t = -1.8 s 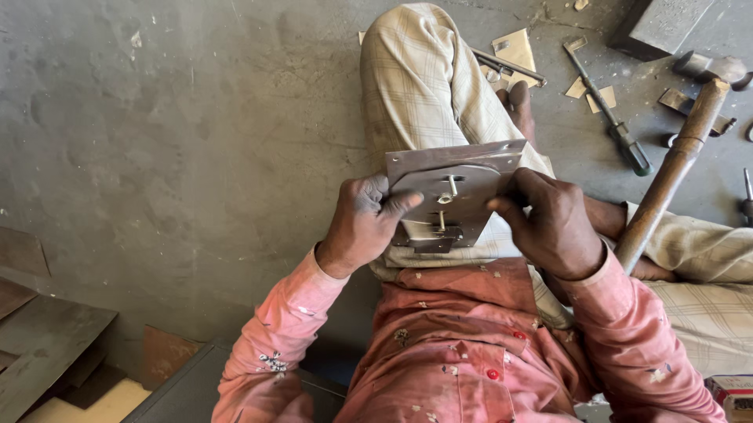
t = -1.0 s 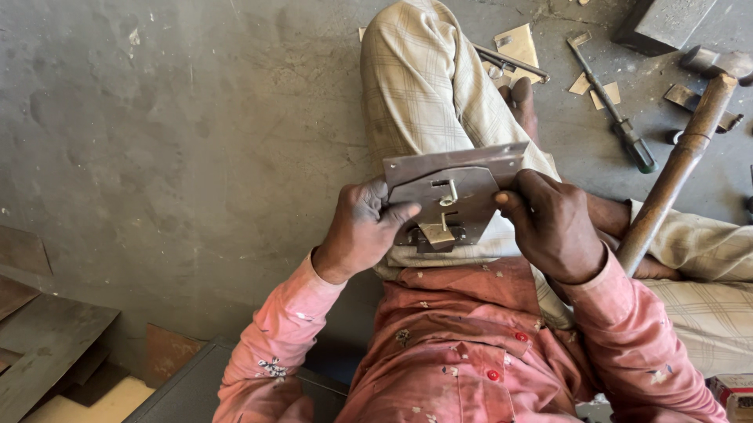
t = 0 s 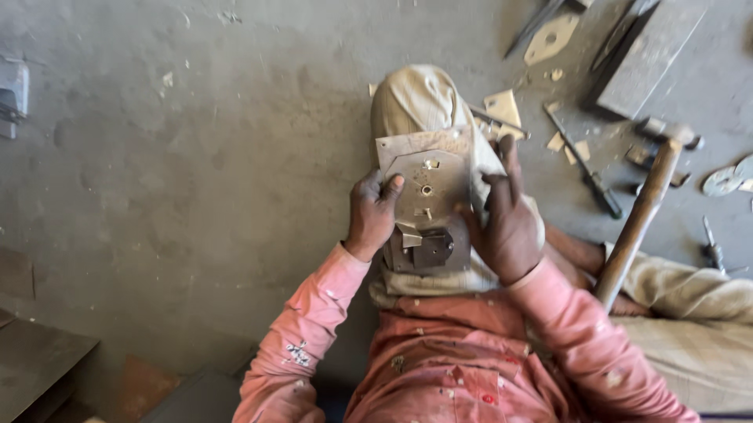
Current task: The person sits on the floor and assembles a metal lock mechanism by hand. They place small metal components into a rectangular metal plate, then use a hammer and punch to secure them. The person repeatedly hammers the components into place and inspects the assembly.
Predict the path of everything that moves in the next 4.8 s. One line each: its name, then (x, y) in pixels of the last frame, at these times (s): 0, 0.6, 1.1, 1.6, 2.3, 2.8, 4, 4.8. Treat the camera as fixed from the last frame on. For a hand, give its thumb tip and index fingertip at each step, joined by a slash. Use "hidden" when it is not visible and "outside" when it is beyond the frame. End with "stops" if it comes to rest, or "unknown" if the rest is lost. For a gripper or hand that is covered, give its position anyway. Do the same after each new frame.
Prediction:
rectangular metal lock plate: (426, 200) (424, 185) (447, 212) (532, 232) stops
octagonal slotted metal plate: (426, 192) (426, 174) (467, 159) (603, 74) (620, 72) (624, 58) (591, 65) (561, 7)
wooden-handled ball-peen hammer: (644, 209) (644, 209) (644, 209) (641, 231) (713, 148) (704, 147) (703, 142) (687, 207)
left hand: (404, 173)/(396, 179) (367, 159)/(382, 182) (415, 148)/(412, 125) (612, 69)/(595, 53) (609, 69)/(584, 41) (616, 58)/(589, 47) (589, 49)/(567, 39) outside
right hand: (467, 208)/(487, 185) (423, 230)/(420, 208) (452, 232)/(453, 204) (621, 235)/(668, 210) (668, 185)/(729, 150) (656, 191)/(715, 157) (684, 181)/(719, 142) (685, 212)/(708, 193)

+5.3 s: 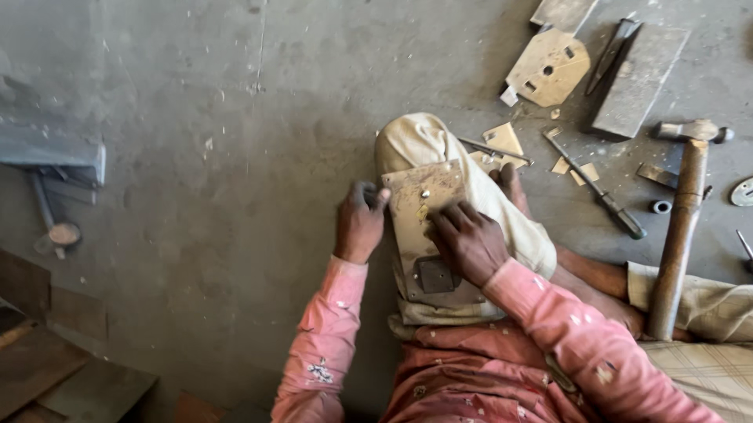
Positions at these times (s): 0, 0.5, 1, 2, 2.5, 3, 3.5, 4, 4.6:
rectangular metal lock plate: (431, 233) (396, 243) (405, 262) (611, 307) outside outside outside outside outside
small brass bushing piece: (425, 213) (402, 223) (417, 231) hidden hidden hidden hidden hidden hidden
left hand: (387, 187)/(374, 187) (383, 209)/(392, 200) (391, 216)/(397, 203) (554, 317)/(534, 267) (732, 304)/(678, 307) outside outside outside (736, 211)/(723, 224)
right hand: (432, 232)/(434, 216) (414, 231)/(404, 218) (437, 241)/(416, 225) (586, 278)/(621, 269) (742, 364)/outside outside outside outside outside

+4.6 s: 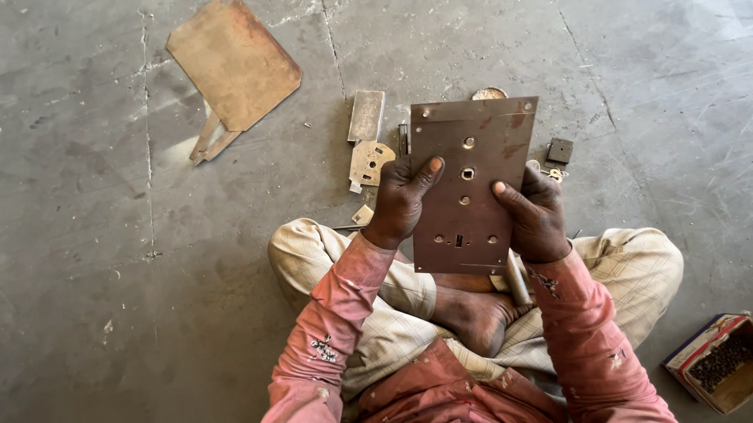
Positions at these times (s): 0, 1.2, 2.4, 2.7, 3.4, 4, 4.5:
rectangular metal lock plate: (468, 188) (468, 181) (465, 181) (464, 180) (461, 180) (459, 181) (500, 167)
left hand: (438, 160)/(445, 173) (439, 158)/(442, 178) (436, 159)/(434, 185) (435, 157)/(430, 185) (431, 158)/(434, 180) (432, 158)/(438, 175) (455, 195)/(467, 173)
right hand: (500, 185)/(493, 166) (502, 181)/(497, 156) (498, 182)/(493, 161) (497, 182)/(492, 161) (494, 180)/(489, 163) (492, 181)/(486, 164) (539, 162)/(513, 155)

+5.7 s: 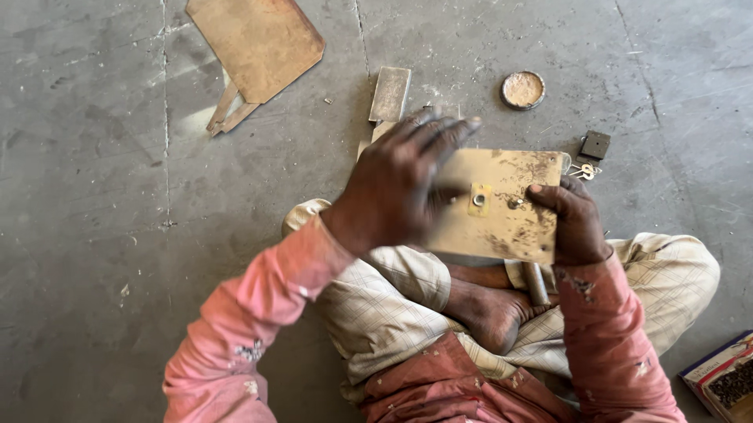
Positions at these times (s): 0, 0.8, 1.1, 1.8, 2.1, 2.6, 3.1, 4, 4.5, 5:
rectangular metal lock plate: (485, 203) (438, 238) (443, 207) (442, 195) stops
octagonal slotted metal plate: (379, 133) (379, 133) (379, 133) (379, 133) (379, 133) (390, 135) (397, 132) (432, 156) stops
wooden-handled ball-peen hammer: (533, 277) (504, 196) (494, 193) stops
small brass bushing piece: (479, 200) (437, 215) (440, 187) (440, 178) (439, 181) (437, 175) (437, 175) hidden hidden hidden
left hand: (467, 195)/(464, 124) (405, 224)/(407, 236) (413, 196)/(413, 212) (414, 193)/(417, 204) (414, 197)/(416, 211) (380, 160)/(364, 153) (379, 163)/(378, 164) (422, 195)/(414, 181) stops
right hand: (538, 194)/(527, 185) (493, 185)/(471, 195) (465, 202)/(460, 206) (462, 194)/(456, 196) (461, 197)/(456, 199) (471, 186)/(481, 179) (476, 175)/(474, 175) (459, 195)/(464, 192) stops

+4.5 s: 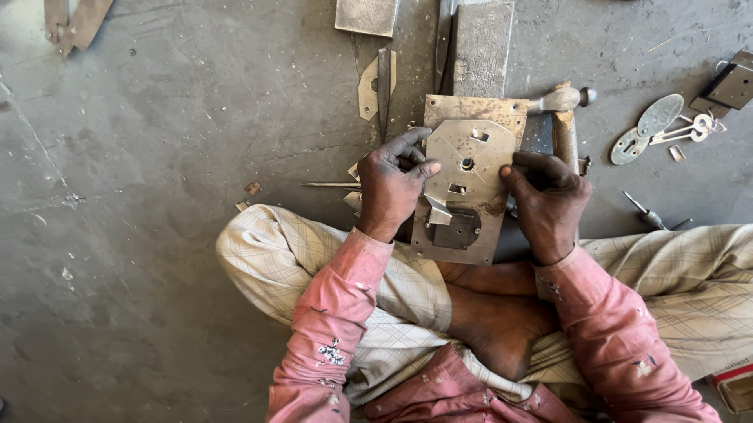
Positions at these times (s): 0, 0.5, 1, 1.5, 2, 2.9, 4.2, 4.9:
right hand: (507, 169)/(517, 155) (505, 170)/(514, 159) (507, 172)/(515, 159) (507, 171)/(516, 158) (506, 169)/(515, 156) (507, 168)/(515, 156) (479, 179)/(465, 153) (479, 182)/(472, 156)

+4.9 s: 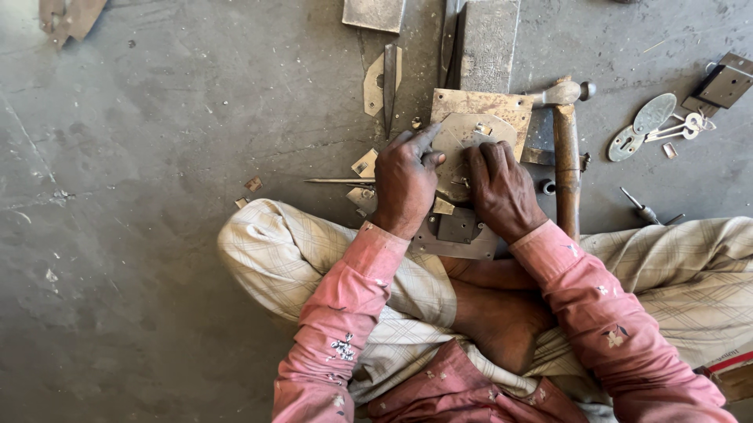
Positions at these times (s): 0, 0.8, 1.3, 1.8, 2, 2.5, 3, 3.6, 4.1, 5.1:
octagonal slotted metal plate: (469, 156) (471, 160) (482, 165) (406, 124) (406, 120) (405, 116) (413, 119) (423, 111) stops
small brass bushing piece: hidden hidden (472, 170) (405, 122) (405, 117) (404, 113) (413, 116) (422, 111) stops
thin grease applicator stick: hidden (653, 12) (653, 12) (653, 12) outside outside outside (111, 287) (86, 298) (57, 335)
left hand: (441, 155)/(437, 122) (433, 148)/(424, 88) (472, 179)/(455, 121) (408, 124)/(382, 100) (406, 120)/(382, 97) (407, 116)/(385, 92) (417, 116)/(387, 94) (424, 115)/(390, 92) stops
right hand: (479, 174)/(473, 148) (484, 167)/(488, 156) (497, 154)/(479, 137) (648, 4)/outside outside outside outside (424, 114)/(425, 112) (423, 108)/(422, 106) (437, 123)/(428, 122)

